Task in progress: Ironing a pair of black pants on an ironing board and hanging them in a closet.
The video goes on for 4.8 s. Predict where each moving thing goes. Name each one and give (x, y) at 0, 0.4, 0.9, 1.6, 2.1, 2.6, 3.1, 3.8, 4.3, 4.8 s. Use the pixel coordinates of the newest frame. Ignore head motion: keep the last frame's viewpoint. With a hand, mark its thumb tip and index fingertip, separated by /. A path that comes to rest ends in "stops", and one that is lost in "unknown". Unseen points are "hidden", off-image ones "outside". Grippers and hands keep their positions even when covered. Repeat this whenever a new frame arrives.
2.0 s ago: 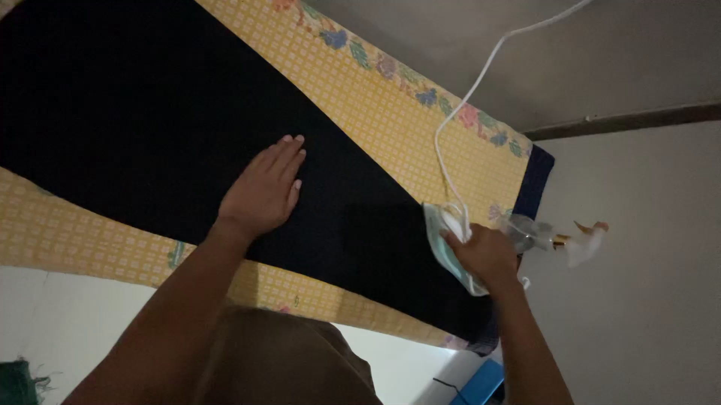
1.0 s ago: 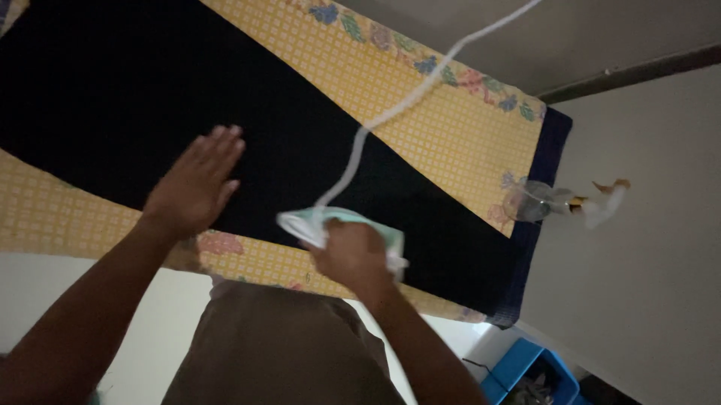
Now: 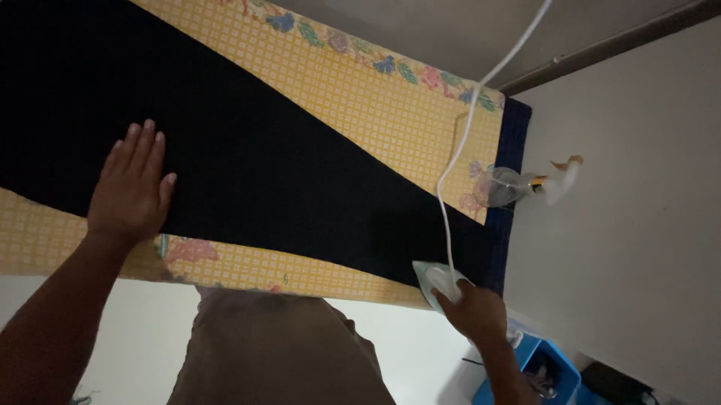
white and mint iron: (453, 297) (354, 259) (189, 203) (144, 136) (319, 191) (455, 235) (450, 42) outside stops
black pants: (197, 152) (197, 152) (197, 152) (197, 152) (197, 152) (197, 152) (197, 152) (212, 155) (233, 159) (180, 87)
left hand: (171, 175)/(156, 133) (158, 176)/(141, 134) (162, 171)/(148, 131) (152, 164)/(142, 127) (223, 166)/(224, 127) (262, 175)/(256, 128) (220, 102)/(220, 68) unknown
right hand: (435, 293)/(458, 290) (346, 261)/(374, 256) (235, 242)/(267, 229) (219, 182)/(259, 185) (332, 214)/(361, 210) (439, 242)/(460, 241) (463, 108)/(476, 88) (503, 171)/(510, 145) (540, 209)/(540, 205) (533, 229)/(536, 225)

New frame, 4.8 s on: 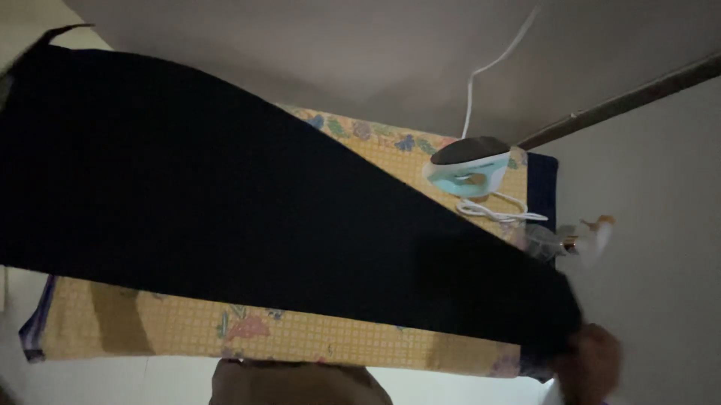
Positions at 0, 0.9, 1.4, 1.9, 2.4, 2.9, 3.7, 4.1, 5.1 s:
white and mint iron: (469, 168) (469, 168) (469, 168) (469, 168) (469, 168) (469, 168) (469, 168) (469, 168) (436, 127)
black pants: (237, 202) (243, 241) (236, 237) (243, 224) (223, 234) (256, 238) (249, 186) stops
left hand: (48, 232)/(38, 232) (48, 255)/(64, 241) (69, 262)/(89, 261) unknown
right hand: (568, 339)/(571, 335) (505, 327)/(511, 327) (494, 328)/(506, 328) (496, 339)/(505, 343) (274, 293)/(276, 269) (407, 306)/(415, 291) (459, 266)/(483, 243) (461, 269)/(485, 248) (434, 144)/(441, 142)

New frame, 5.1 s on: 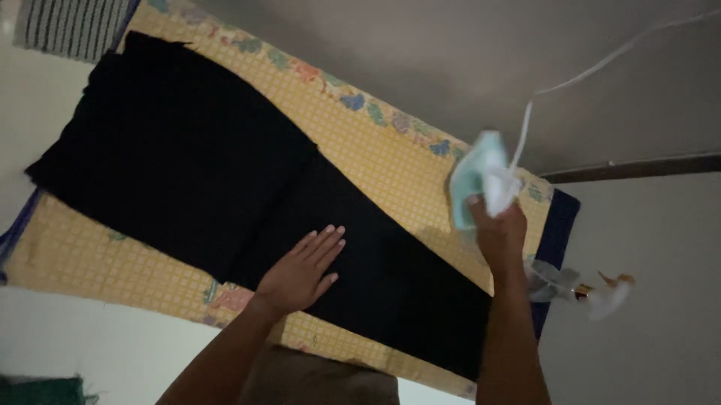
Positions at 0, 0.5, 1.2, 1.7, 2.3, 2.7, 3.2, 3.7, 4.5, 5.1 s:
white and mint iron: (482, 186) (348, 209) (346, 228) (386, 258) (432, 295) (482, 327) (470, 311) (370, 210) (419, 292) (519, 346)
left hand: (337, 278)/(340, 240) (321, 259)/(321, 234) (318, 257)/(315, 235) (318, 250)/(316, 229) (346, 253)/(339, 211) (342, 252)/(336, 209) (341, 250)/(336, 215) (321, 228)/(315, 203) (320, 237)/(316, 204) (409, 306)/(413, 267)
right hand: (474, 200)/(481, 198) (338, 193)/(369, 193) (351, 198)/(383, 200) (375, 224)/(407, 224) (411, 258)/(440, 261) (460, 299)/(487, 301) (447, 284)/(475, 286) (341, 178)/(373, 174) (369, 296)/(393, 284) (459, 318)/(483, 316)

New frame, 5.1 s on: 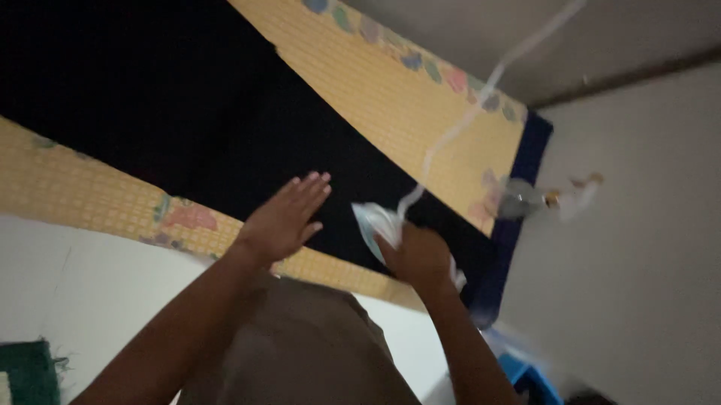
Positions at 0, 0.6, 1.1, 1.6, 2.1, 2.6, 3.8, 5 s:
white and mint iron: (397, 242) (449, 275) (431, 267) (369, 198) (337, 169) (323, 177) (358, 151) (375, 145)
left hand: (322, 229)/(327, 190) (321, 228)/(324, 188) (313, 231)/(314, 191) (308, 229)/(302, 191) (295, 231)/(288, 194) (277, 214)/(274, 193) (328, 198)/(318, 169) (324, 192)/(310, 174)
right hand: (375, 240)/(403, 239) (430, 277)/(453, 275) (412, 269)/(433, 265) (348, 195)/(377, 195) (316, 160)/(346, 160) (298, 173)/(331, 168) (331, 132)/(357, 135) (358, 122)/(386, 131)

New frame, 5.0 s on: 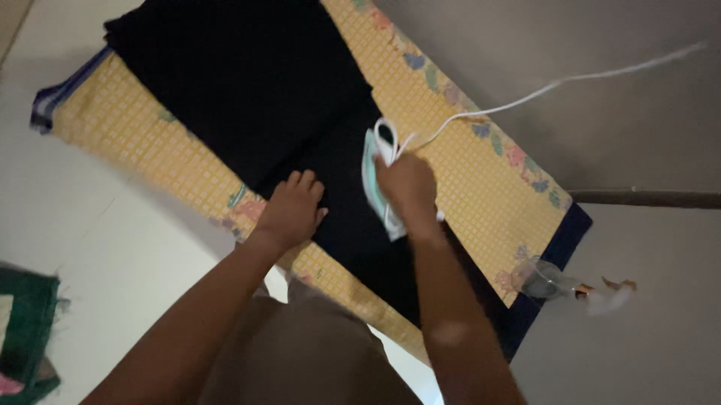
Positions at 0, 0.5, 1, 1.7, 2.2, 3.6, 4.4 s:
white and mint iron: (386, 180) (420, 250) (510, 328) (467, 282) (402, 184) (356, 89) (354, 76)
black pants: (310, 135) (310, 135) (310, 135) (310, 135) (346, 139) (306, 122) (304, 134)
left hand: (325, 212)/(316, 191) (348, 225)/(343, 201) (429, 247)/(443, 209) (411, 135)/(411, 101) (341, 131)/(332, 132) (306, 59)/(299, 75) (262, 12)/outside
right hand: (376, 155)/(400, 170) (416, 227)/(433, 243) (511, 307)/(523, 321) (453, 274)/(473, 281) (379, 176)/(402, 185) (338, 80)/(366, 91) (329, 57)/(360, 63)

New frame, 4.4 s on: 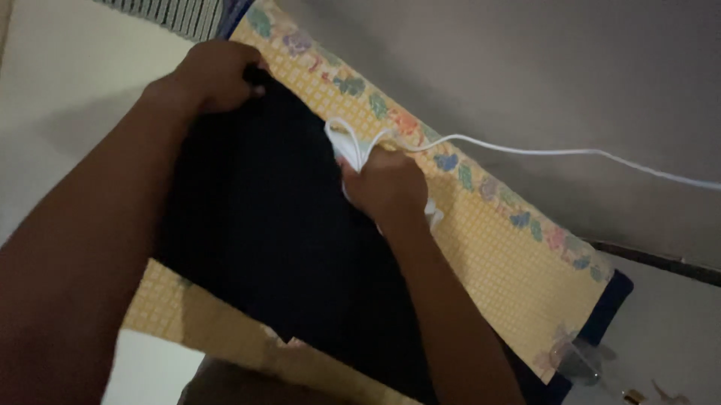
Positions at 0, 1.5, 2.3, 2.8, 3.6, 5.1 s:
white and mint iron: (370, 174) (443, 378) (355, 386) (350, 382) (294, 359) outside
black pants: (310, 231) (381, 348) (354, 324) (374, 319) (382, 294) (388, 341)
left hand: (255, 92)/(260, 70) (339, 387)/(324, 355) (346, 308)/(348, 302) (203, 307)/(200, 288) (225, 292)/(222, 285) outside
right hand: (339, 156)/(377, 157) (425, 375)/(449, 371) (332, 389)/(368, 378) (320, 384)/(356, 374) (266, 362)/(303, 352) outside

